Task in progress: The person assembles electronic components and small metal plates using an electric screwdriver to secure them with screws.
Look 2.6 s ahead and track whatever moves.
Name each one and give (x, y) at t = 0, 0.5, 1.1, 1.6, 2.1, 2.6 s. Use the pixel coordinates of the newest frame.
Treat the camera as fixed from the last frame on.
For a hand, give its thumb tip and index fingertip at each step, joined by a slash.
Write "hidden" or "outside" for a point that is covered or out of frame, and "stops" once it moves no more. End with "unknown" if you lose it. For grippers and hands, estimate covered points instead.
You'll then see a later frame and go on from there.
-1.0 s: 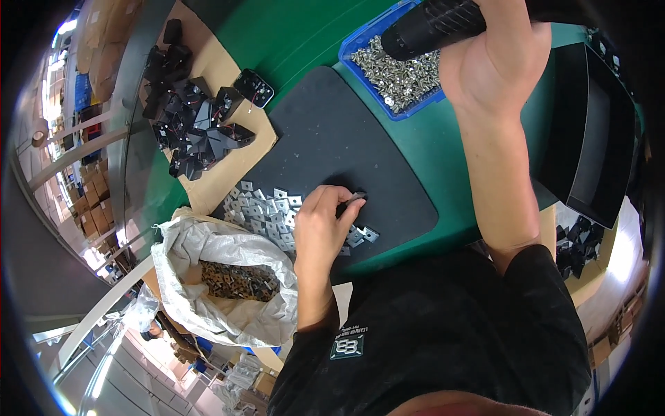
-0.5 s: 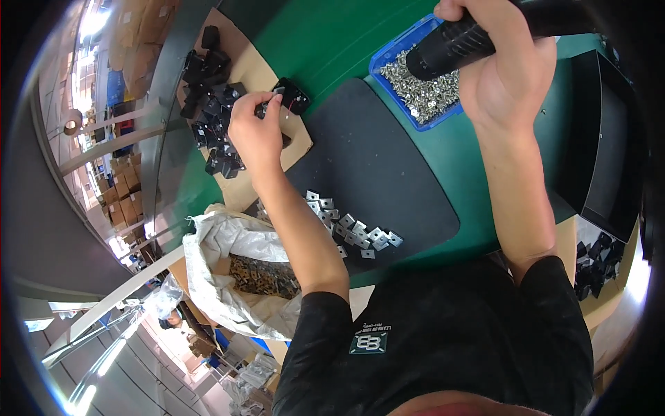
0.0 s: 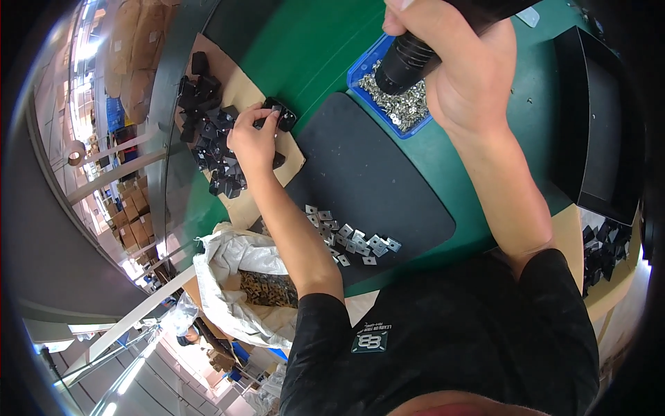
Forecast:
black electric screwdriver: (436, 33) outside (538, 69) (405, 88) (401, 140) (390, 143)
black plastic housing: (279, 114) (287, 118) (369, 170) (359, 174) (353, 172) (356, 165)
small square metal plate: (274, 110) (313, 123) (374, 147) (370, 159) hidden hidden
left hand: (274, 113)/(267, 112) (279, 115)/(268, 105) (375, 151)/(355, 126) (386, 163)/(364, 150) (374, 174)/(364, 168) (379, 183)/(362, 172)
right hand: outside (367, 19)/outside (540, 48)/outside (393, 78)/(343, 14) (448, 116)/(362, 24) (445, 162)/(366, 40)

